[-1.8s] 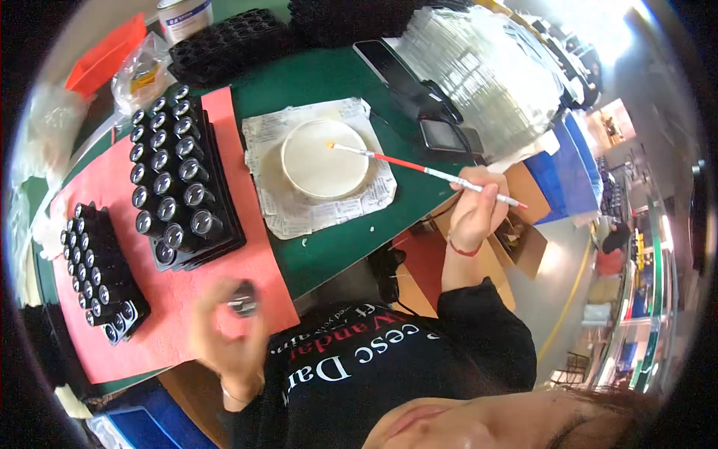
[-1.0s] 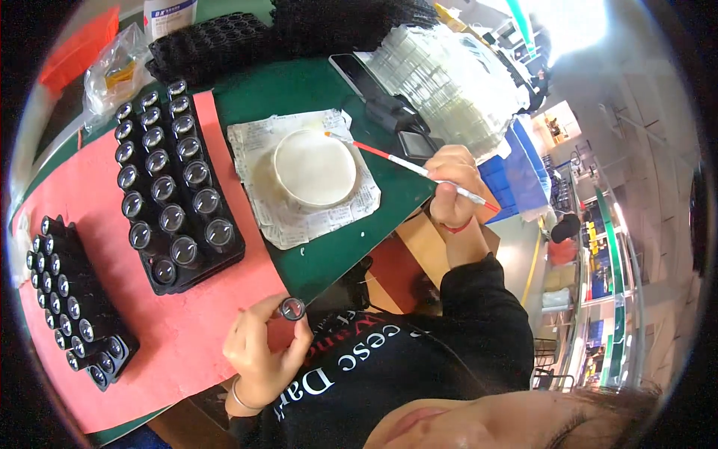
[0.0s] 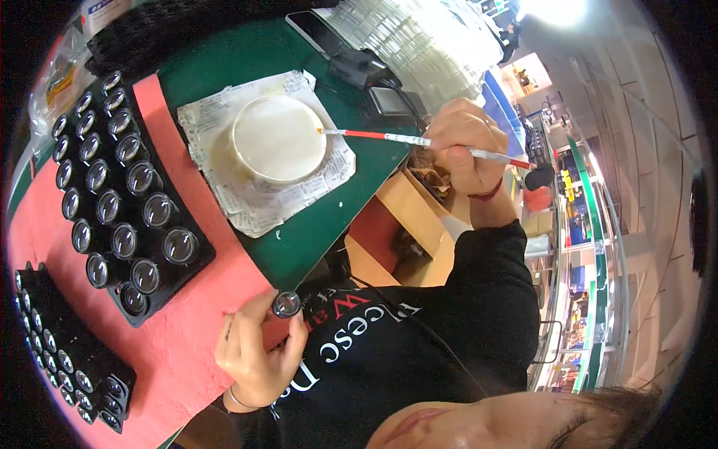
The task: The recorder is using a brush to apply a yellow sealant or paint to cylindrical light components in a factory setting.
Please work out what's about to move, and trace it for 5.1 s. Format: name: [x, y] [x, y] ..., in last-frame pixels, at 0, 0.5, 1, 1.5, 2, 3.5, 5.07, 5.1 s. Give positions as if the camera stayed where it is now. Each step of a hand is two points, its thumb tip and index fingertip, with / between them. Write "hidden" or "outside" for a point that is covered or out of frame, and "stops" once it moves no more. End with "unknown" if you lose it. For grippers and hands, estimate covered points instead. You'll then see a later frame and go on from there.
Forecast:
red and white paintbrush: [426, 143] [419, 162] [390, 147] [379, 223] [374, 224] [366, 159] [365, 183] [362, 195]
black cylindrical lens component: [286, 304] [284, 300] [269, 293] [267, 293] [265, 299] [105, 395] stops
black cylindrical lens component: [100, 271] [100, 271] [100, 271] [100, 271] [100, 271] [100, 271] [240, 292] [240, 290]
left hand: [290, 313]/[272, 297] [290, 312]/[267, 294] [284, 307]/[253, 292] [289, 307]/[259, 296] [281, 313]/[257, 295] [115, 381]/[103, 395] [247, 305]/[225, 293] [248, 302]/[226, 291]
right hand: [455, 154]/[442, 144] [465, 155]/[452, 158] [478, 125]/[459, 125] [468, 167]/[451, 173] [461, 176]/[444, 178] [439, 155]/[424, 157] [462, 158]/[437, 163] [459, 161]/[434, 167]

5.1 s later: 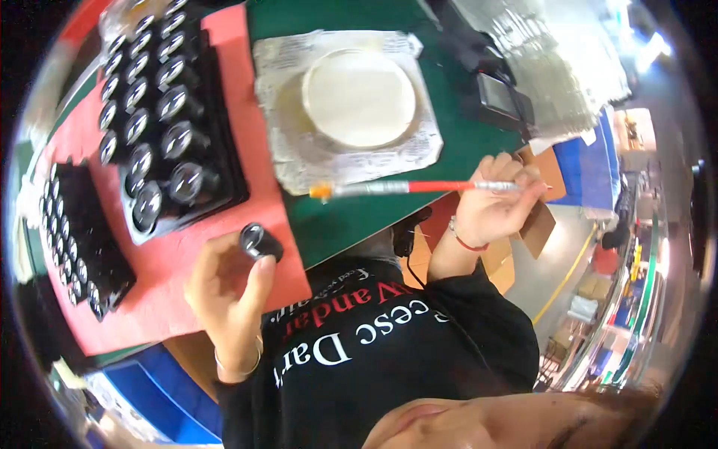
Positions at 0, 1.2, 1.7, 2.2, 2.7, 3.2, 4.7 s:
red and white paintbrush: [432, 186] [407, 194] [411, 189] [410, 191] [416, 180] [413, 185] [457, 125]
black cylindrical lens component: [260, 244] [218, 300] [96, 306] stops
black cylindrical lens component: [149, 205] [149, 205] [149, 205] [149, 205] [149, 205] [149, 205] [277, 213]
left hand: [265, 258]/[246, 239] [222, 306]/[189, 289] [108, 306]/[94, 312] [107, 304]/[92, 310] [111, 305]/[97, 312] [108, 314]/[89, 315] [269, 259]/[243, 238]
right hand: [549, 189]/[520, 185] [509, 193]/[487, 189] [514, 190]/[488, 188] [512, 191]/[488, 188] [511, 187]/[490, 187] [514, 190]/[489, 187] [558, 176]/[528, 164]

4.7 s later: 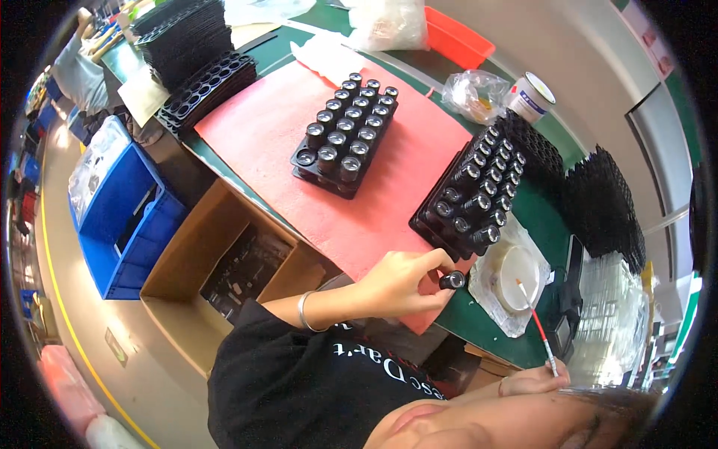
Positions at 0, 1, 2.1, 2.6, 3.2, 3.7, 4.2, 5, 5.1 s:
red and white paintbrush: [540, 326] [490, 333] [517, 325] [519, 319] [522, 318] [521, 316] [516, 318] [503, 332] [503, 332]
black cylindrical lens component: [452, 281] [436, 276] [388, 253] [291, 147] [296, 145] [296, 146] [296, 146] hidden hidden
black plastic tray with round slots: [206, 85] [206, 85] [206, 85] [206, 85] [206, 85] [221, 81] [208, 70] [347, 116] [346, 115]
left hand: [448, 291]/[447, 270] [437, 283]/[435, 270] [391, 257]/[392, 230] [299, 159]/[288, 145] [298, 156]/[290, 144] [222, 93]/[203, 72] [217, 84]/[201, 53] [382, 129]/[335, 74] [384, 128]/[336, 73]
right hand: [566, 380]/[555, 368] [544, 373]/[532, 364] [545, 370]/[540, 358] [545, 368]/[533, 358] [543, 369]/[535, 352] [542, 368]/[534, 352] [542, 365]/[531, 356] [531, 375]/[522, 366] [531, 376]/[522, 365]

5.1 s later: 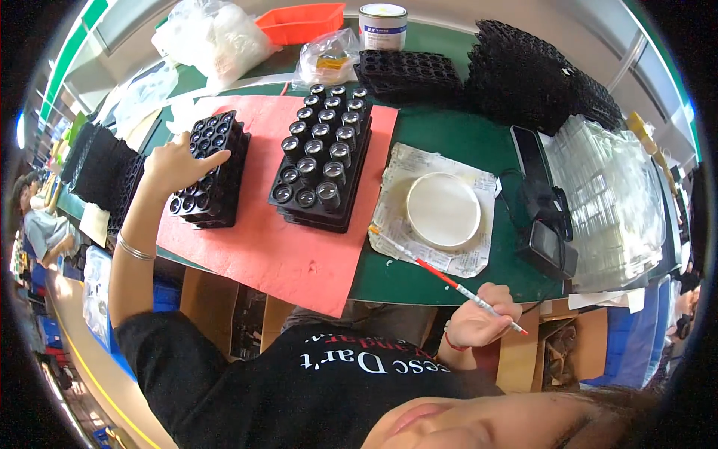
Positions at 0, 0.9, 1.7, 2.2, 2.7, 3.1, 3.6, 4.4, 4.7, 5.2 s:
red and white paintbrush: [449, 281] [449, 281] [450, 276] [451, 275] [513, 264] [499, 246] [494, 247] [507, 248] [507, 248] [514, 258]
black cylindrical lens component: [292, 148] [292, 148] [292, 148] [291, 147] [337, 262] [353, 277] [353, 276] [351, 267] [350, 267] [342, 258]
left hand: [226, 156]/[181, 137] [230, 149]/[191, 134] [228, 146]/[193, 120] [283, 162]/[278, 139] [328, 268]/[330, 246] [345, 286]/[351, 264] [341, 289]/[351, 263] [342, 281]/[349, 258] [342, 279]/[348, 257] [337, 271]/[337, 250]
right hand: [510, 318]/[496, 308] [509, 320]/[496, 311] [512, 317]/[498, 307] [509, 314]/[495, 303] [551, 319]/[541, 300] [533, 286]/[528, 271] [540, 290]/[529, 270] [573, 269]/[550, 262] [577, 269]/[554, 262] [591, 278]/[567, 273]

